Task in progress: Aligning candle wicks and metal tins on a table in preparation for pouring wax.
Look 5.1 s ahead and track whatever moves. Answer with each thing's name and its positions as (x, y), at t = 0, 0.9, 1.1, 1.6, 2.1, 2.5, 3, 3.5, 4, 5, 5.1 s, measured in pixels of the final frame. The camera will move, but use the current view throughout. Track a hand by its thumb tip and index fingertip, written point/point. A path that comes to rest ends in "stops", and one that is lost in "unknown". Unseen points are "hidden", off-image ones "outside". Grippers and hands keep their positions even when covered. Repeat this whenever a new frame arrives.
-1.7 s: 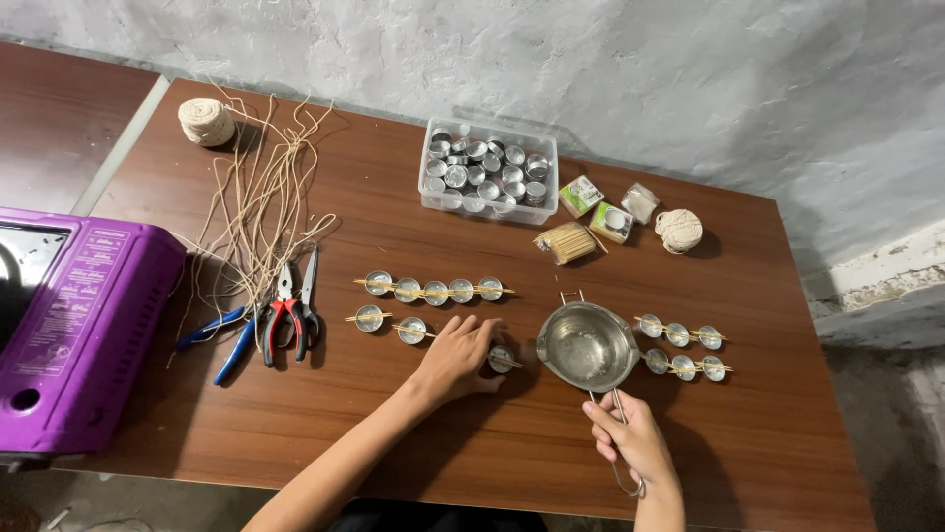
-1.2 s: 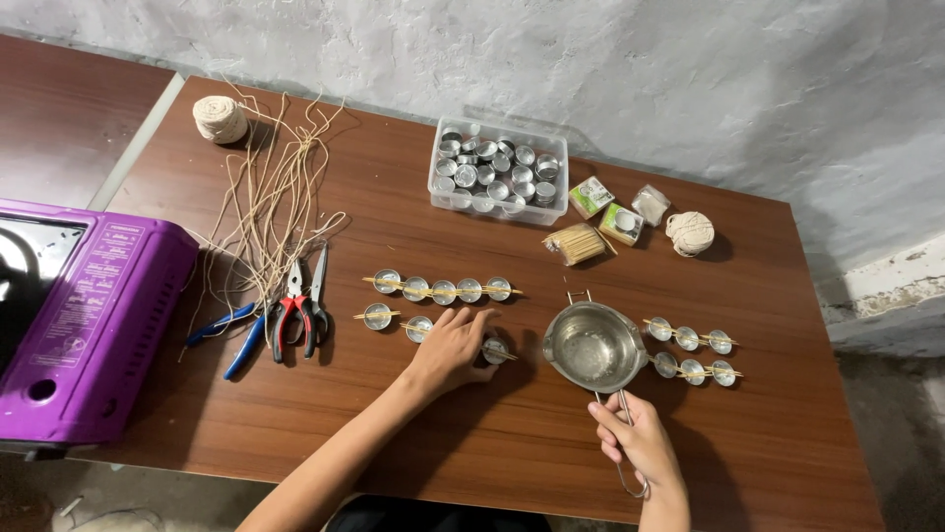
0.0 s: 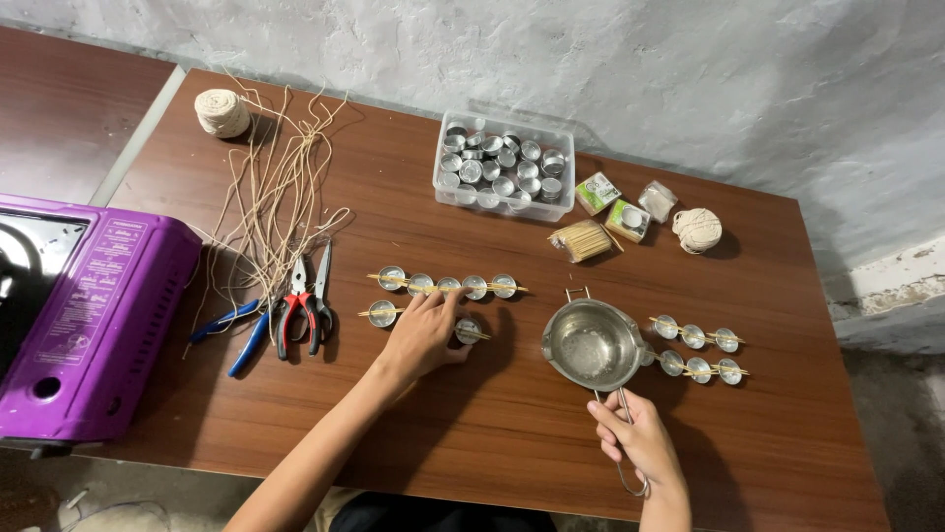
steel pouring pot with wire handle: (594, 346) (591, 346) (595, 353) (720, 437) (777, 486) (782, 479) (756, 439) (640, 365) (596, 347) (580, 340) (580, 340)
small metal candle tin with wick stick: (666, 327) (666, 327) (666, 327) (666, 327) (671, 332) (669, 330) (619, 321) (529, 350) (512, 346) stops
left hand: (468, 344)/(468, 290) (461, 346)/(460, 286) (473, 355)/(464, 278) (615, 321)/(621, 304) (668, 346)/(679, 313) (660, 345)/(673, 316) (611, 336)/(614, 311) (520, 365)/(507, 335) (505, 361)/(503, 331) (411, 403)/(384, 410) (412, 403)/(380, 412)
right hand: (590, 404)/(608, 421) (587, 404)/(606, 419) (594, 413)/(611, 424) (704, 509)/outside outside outside (734, 499)/(749, 522) (636, 429)/(655, 448) (593, 406)/(612, 424) (575, 397)/(595, 416) (574, 397)/(595, 417)

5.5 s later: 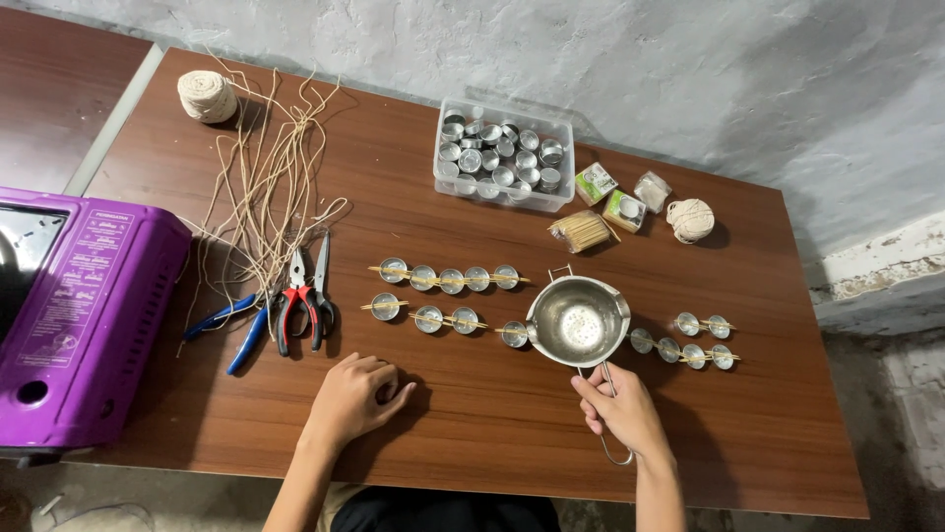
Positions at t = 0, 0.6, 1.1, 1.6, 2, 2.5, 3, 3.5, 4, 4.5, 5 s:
steel pouring pot with wire handle: (579, 322) (578, 323) (576, 321) (575, 321) (577, 322) (589, 331) (612, 340) (606, 343) (601, 340) (598, 341) (664, 381)
small metal candle tin with wick stick: (514, 334) (514, 334) (514, 334) (514, 334) (514, 334) (514, 334) (510, 330) (500, 319) (491, 318) stops
left hand: (411, 384)/(381, 397) (410, 385)/(381, 397) (412, 384)/(382, 395) (411, 384)/(381, 395) (413, 388)/(381, 397) (489, 359)/(471, 317) (513, 343)/(506, 300) (501, 331)/(495, 283) (493, 330)/(488, 283) (489, 331)/(485, 285) (532, 318)/(529, 273)
right hand: (575, 379)/(596, 398) (573, 380)/(595, 399) (573, 379)/(595, 398) (571, 380)/(593, 398) (573, 380)/(593, 399) (585, 388)/(605, 404) (605, 399)/(622, 415) (600, 400)/(617, 417) (595, 399)/(612, 417) (594, 400)/(611, 415) (655, 451)/(677, 467)

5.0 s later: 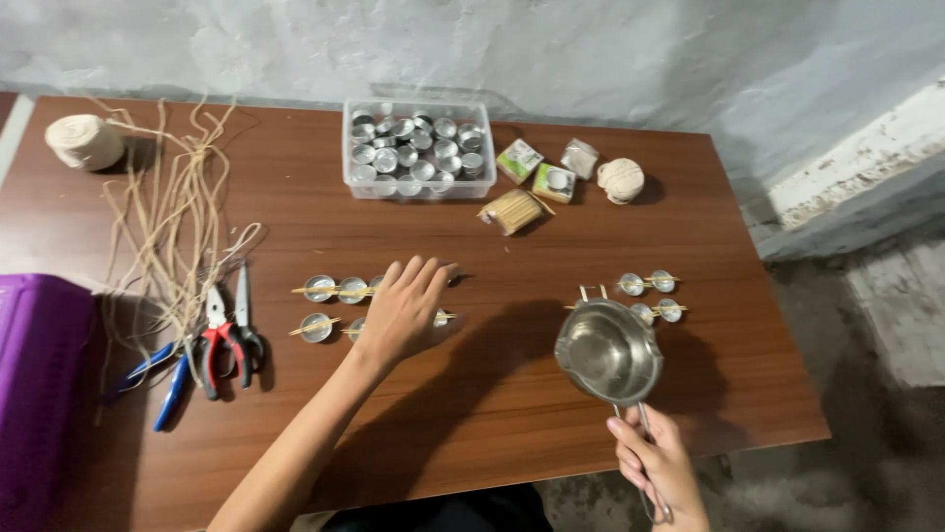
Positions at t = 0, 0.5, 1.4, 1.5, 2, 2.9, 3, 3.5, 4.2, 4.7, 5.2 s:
steel pouring pot with wire handle: (608, 352) (738, 433) (745, 422) (736, 408) (629, 336) (563, 333) (556, 332) (544, 328) stops
small metal candle tin with wick stick: (632, 284) (632, 284) (609, 284) (596, 282) (503, 344) (482, 358) stops
left hand: (465, 315)/(451, 271) (639, 291)/(637, 258) (613, 292)/(617, 274) (595, 288)/(585, 274) (502, 347)/(498, 333) (478, 380)/(461, 351) (471, 376)/(452, 354) (466, 363)/(457, 359) stops
right hand: (609, 423)/(632, 435) (752, 487)/(749, 515) (725, 485)/(734, 495) (719, 471)/(738, 490) (630, 401)/(652, 420) (566, 394)/(586, 407) (559, 392)/(581, 407) (549, 387)/(570, 402) stops

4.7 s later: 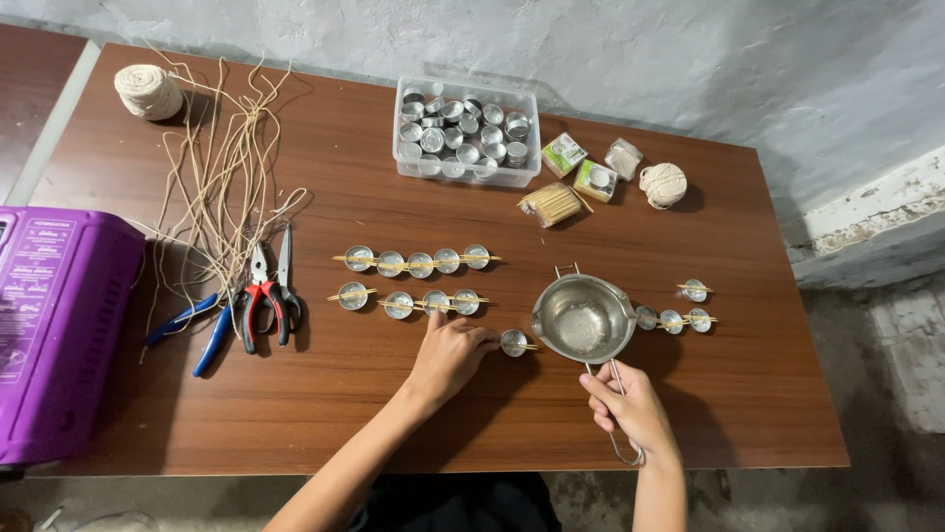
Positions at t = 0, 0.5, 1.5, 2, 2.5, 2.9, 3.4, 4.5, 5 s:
steel pouring pot with wire handle: (583, 319) (584, 319) (582, 316) (579, 317) (575, 319) (575, 319) (576, 318) (582, 321) (604, 330)
left hand: (498, 343)/(494, 341) (496, 345)/(493, 340) (480, 358)/(467, 348) (405, 358)/(387, 366) (406, 360)/(388, 366) (406, 361)/(386, 367) (405, 360)/(387, 366) (445, 371)/(415, 359) (517, 366)/(504, 317)
right hand: (582, 378)/(601, 393) (582, 378)/(602, 392) (579, 374)/(603, 392) (578, 376)/(602, 393) (576, 379)/(601, 395) (576, 380)/(601, 394) (575, 380)/(600, 394) (582, 381)/(605, 395) (601, 390)/(624, 408)

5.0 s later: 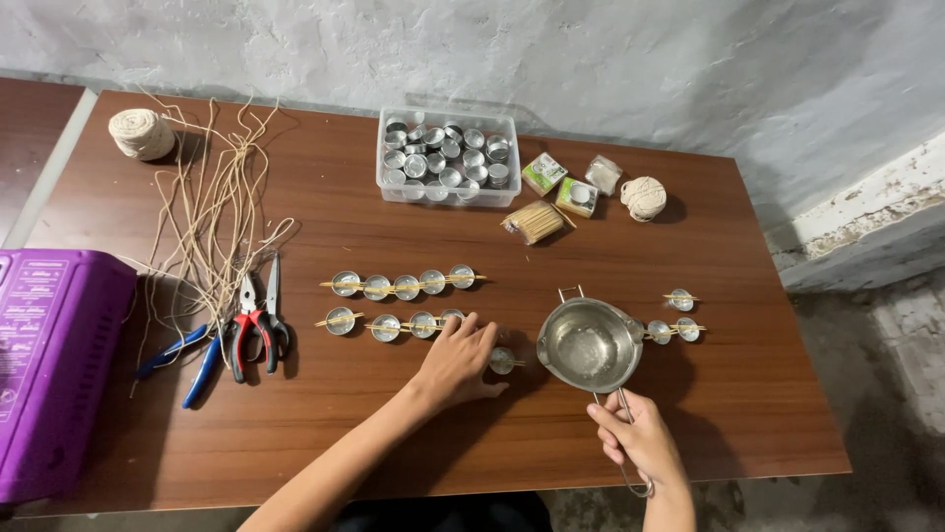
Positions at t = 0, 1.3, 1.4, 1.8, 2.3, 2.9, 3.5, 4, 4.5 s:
small metal candle tin with wick stick: (501, 361) (487, 337) (484, 337) (481, 335) (481, 330) stops
left hand: (506, 386)/(491, 338) (493, 349)/(488, 311) (491, 348)/(485, 310) (486, 349)/(480, 307) (486, 343)/(482, 300) (482, 340)/(479, 296) (480, 337)/(477, 294) (486, 339)/(484, 300) (481, 329)/(477, 320)

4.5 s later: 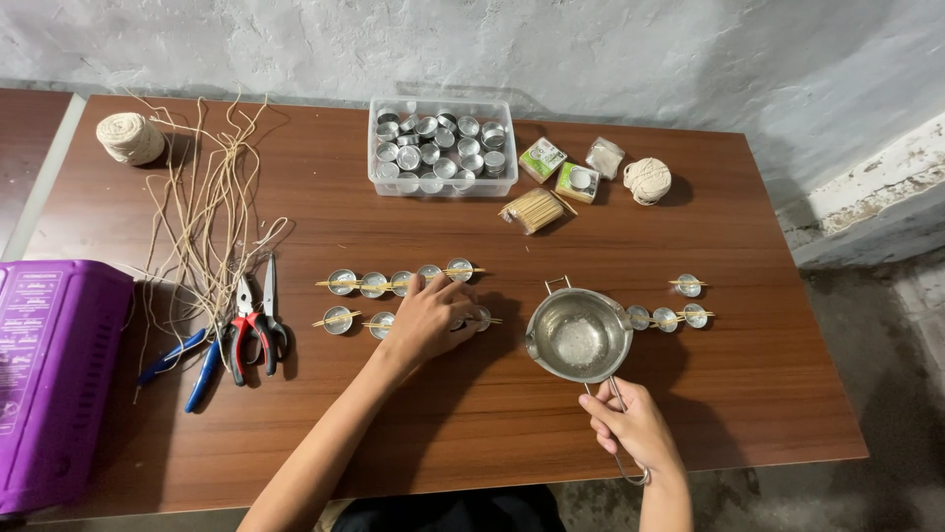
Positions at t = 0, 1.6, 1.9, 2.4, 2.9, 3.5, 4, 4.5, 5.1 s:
steel pouring pot with wire handle: (579, 335) (617, 362) (714, 414) hidden hidden (617, 340) (514, 346) (489, 343) (450, 340)
small metal candle tin with wick stick: (688, 285) (688, 285) (688, 285) (688, 285) (680, 279) (418, 351) (341, 394) (338, 378) (335, 374)
left hand: (481, 322)/(476, 313) (483, 353)/(475, 348) (595, 290)/(598, 282) (674, 296)/(702, 270) (663, 296)/(677, 274) (413, 368)/(415, 327) (332, 417)/(327, 379) (349, 400)/(328, 356) (319, 381)/(314, 368)
right hand: (581, 398)/(605, 414) (618, 433)/(642, 449) (696, 483)/(721, 506) unknown

